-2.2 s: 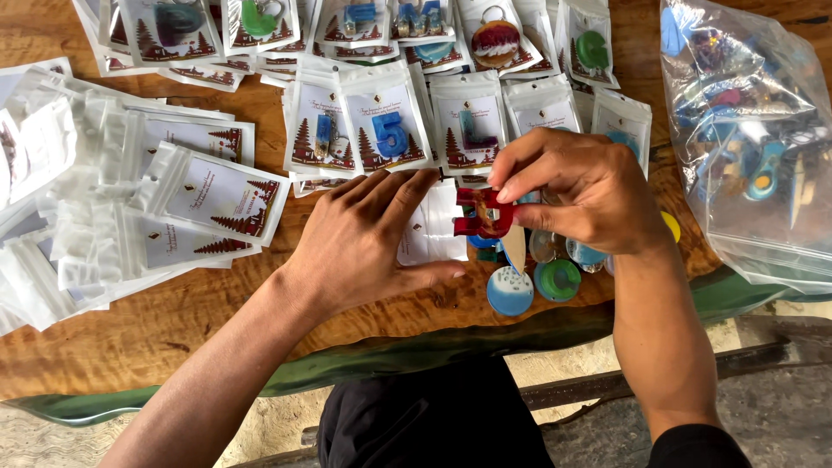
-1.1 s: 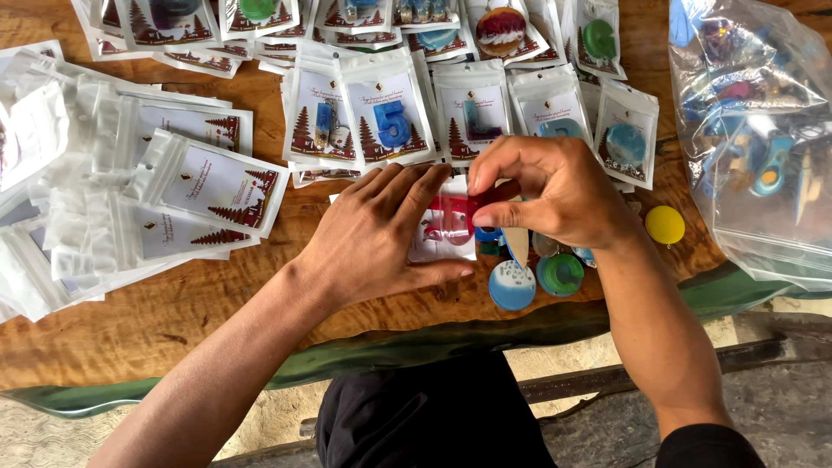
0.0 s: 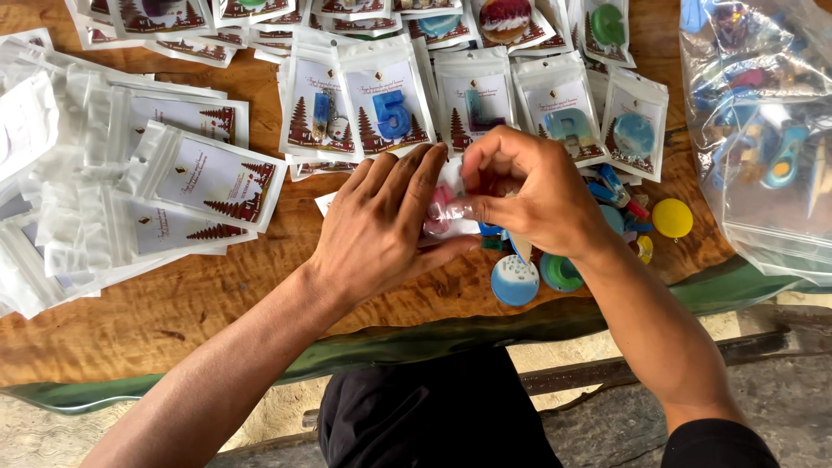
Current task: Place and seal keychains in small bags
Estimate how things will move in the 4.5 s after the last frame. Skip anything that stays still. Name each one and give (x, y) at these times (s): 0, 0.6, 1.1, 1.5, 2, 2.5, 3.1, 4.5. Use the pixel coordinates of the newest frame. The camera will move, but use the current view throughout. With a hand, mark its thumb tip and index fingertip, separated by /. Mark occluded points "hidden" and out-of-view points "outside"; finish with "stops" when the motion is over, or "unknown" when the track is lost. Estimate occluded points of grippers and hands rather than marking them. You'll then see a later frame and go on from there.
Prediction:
red letter R keychain: (442, 208) (445, 181) (447, 180) (434, 188) (424, 164) (425, 264) (422, 257) (244, 132)
small white zip pouch with printed card: (422, 205) (446, 178) (457, 174) (461, 186) (446, 151) (430, 241) (425, 233) (240, 116)
left hand: (480, 244)/(438, 148) (374, 133)/(367, 98) (428, 201)/(425, 184) (438, 219)/(439, 182) (421, 184)/(418, 157) (435, 198)/(424, 206) (418, 180)/(405, 197) (178, 72)/(169, 51)
right hand: (451, 213)/(465, 179) (481, 191)/(484, 199) (476, 186)/(473, 175) (485, 192)/(481, 147) (495, 146)/(487, 142) (445, 205)/(465, 218) (448, 196)/(461, 209) (458, 176)/(455, 173)

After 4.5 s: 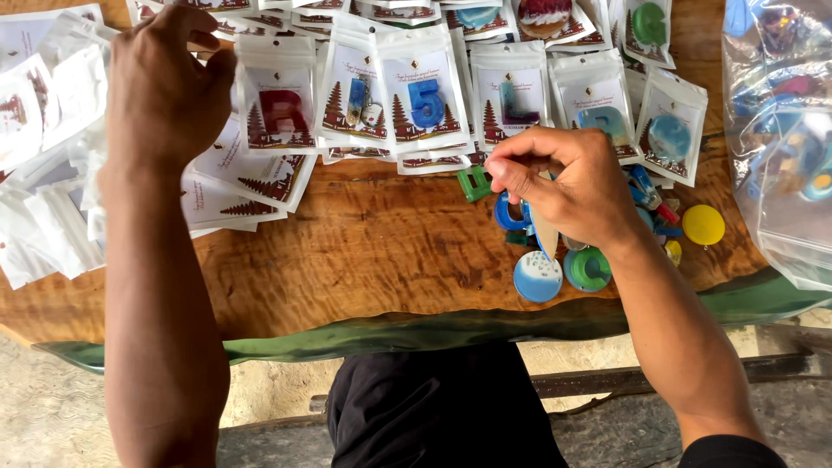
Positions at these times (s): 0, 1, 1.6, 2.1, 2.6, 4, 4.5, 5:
pile of empty white zip pouches: (91, 162) (105, 161) (106, 165) (107, 177) (132, 169) (146, 212) stops
small white zip pouch with printed card: (247, 162) (247, 162) (228, 165) (208, 161) (214, 154) hidden hidden hidden
left hand: (223, 53)/(215, 32) (239, 145)/(229, 69) (221, 155)/(239, 108) (194, 101)/(184, 41) (96, 18)/outside (155, 115)/(162, 118) (167, 96)/(157, 89) (117, 85)/(100, 83)
right hand: (491, 168)/(488, 166) (326, 242)/(304, 189) (265, 223)/(300, 138) (227, 298)/(213, 187) (209, 327)/(154, 249) (208, 310)/(170, 201) (193, 301)/(166, 150) (197, 299)/(177, 159)

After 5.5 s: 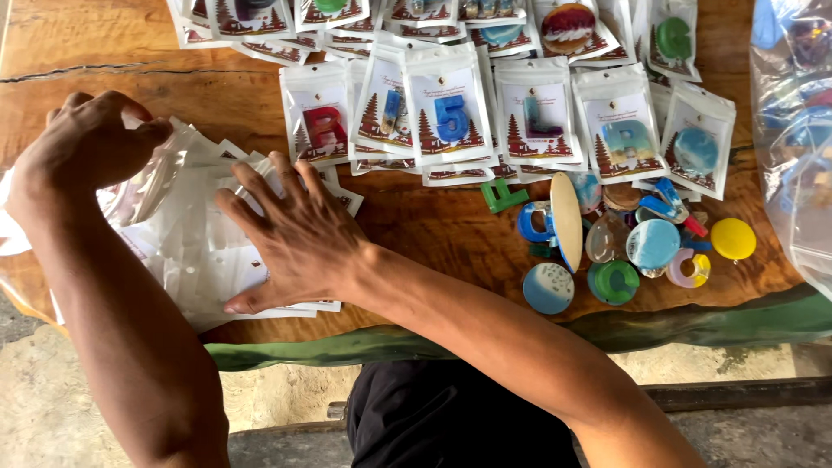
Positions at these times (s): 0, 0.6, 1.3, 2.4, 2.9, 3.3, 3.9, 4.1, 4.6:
pile of empty white zip pouches: (189, 227) (191, 229) (195, 236) (177, 244) (180, 237) (204, 239) stops
small white zip pouch with printed card: hidden hidden hidden hidden (326, 196) (326, 196) (337, 178) (331, 200) (550, 109)
left hand: (165, 124)/(153, 122) (178, 126)/(160, 132) (186, 125)/(160, 116) (67, 161)/(18, 132) (95, 173)/(49, 141) (159, 230)/(107, 165) (305, 164)/(288, 122) (315, 128)/(298, 97) (430, 118)/(445, 135)
right hand: (230, 320)/(221, 195) (235, 331)/(232, 214) (246, 327)/(244, 207) (209, 250)/(233, 144) (218, 343)/(200, 267) (239, 289)/(235, 228) (347, 221)/(354, 204) (360, 209)/(360, 205) (587, 128)/(598, 124)

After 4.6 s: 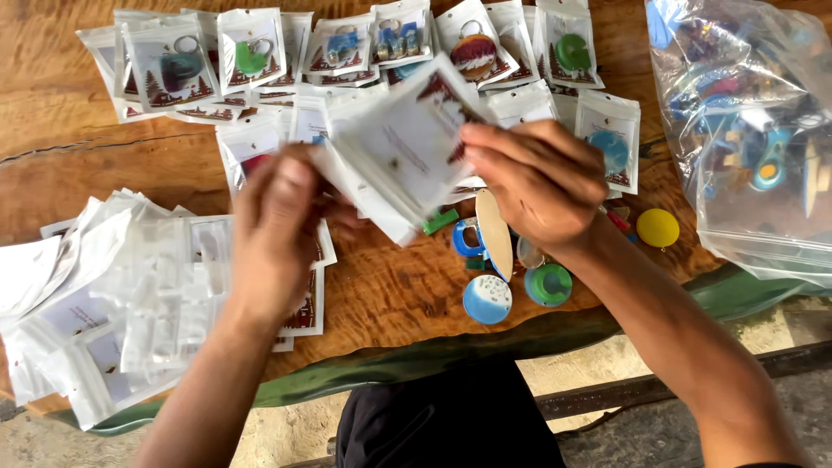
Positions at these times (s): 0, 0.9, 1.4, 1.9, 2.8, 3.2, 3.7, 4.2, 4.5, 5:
small white zip pouch with printed card: (406, 146) (403, 151) (407, 198) (423, 244) (367, 214) (385, 225) (381, 230) (393, 242) (408, 240) (416, 256)
round blue and white keychain: (487, 299) (487, 299) (487, 299) (487, 299) (487, 299) (462, 278) (474, 235) (441, 246) (414, 247) (430, 263)
left hand: (298, 168)/(333, 176) (400, 225)/(396, 232) (439, 309)/(393, 278) (472, 339)/(421, 219) (409, 254)/(368, 167) (426, 270)/(390, 175) (429, 274)/(389, 178) (450, 294)/(416, 194) (453, 283)/(421, 188) (463, 297)/(432, 203)
right hand: (467, 151)/(472, 148) (430, 231)/(429, 214) (465, 214)/(496, 231) (439, 245)/(460, 247) (502, 333)/(458, 282) (477, 292)/(473, 274) (490, 226)/(492, 221) (467, 224)/(459, 228) (460, 247)/(443, 220) (461, 258)/(443, 248)

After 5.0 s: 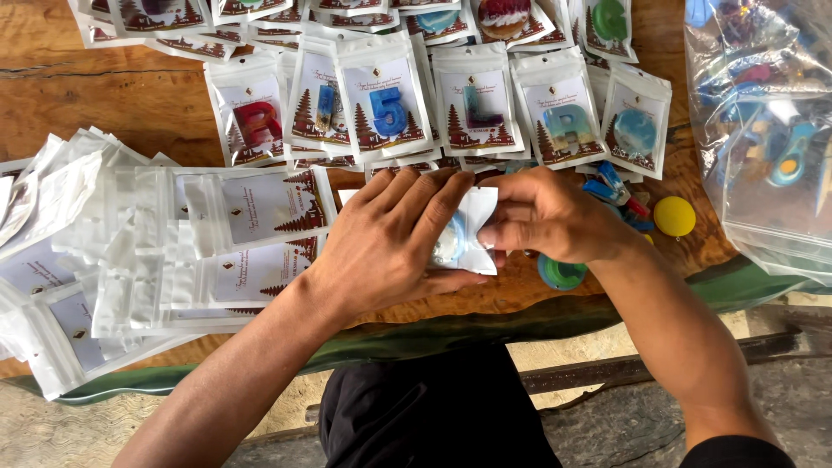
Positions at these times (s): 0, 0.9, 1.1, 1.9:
small white zip pouch with printed card: (445, 230) (457, 232) (460, 216) (467, 220)
round blue and white keychain: (450, 239) (458, 241) (456, 216) (456, 227)
left hand: (489, 279)/(464, 173) (496, 286)/(478, 173) (473, 268)/(454, 157) (483, 264)/(463, 169)
right hand: (487, 236)/(464, 225) (463, 230)/(461, 222) (481, 218)/(477, 224) (483, 219)/(470, 216)

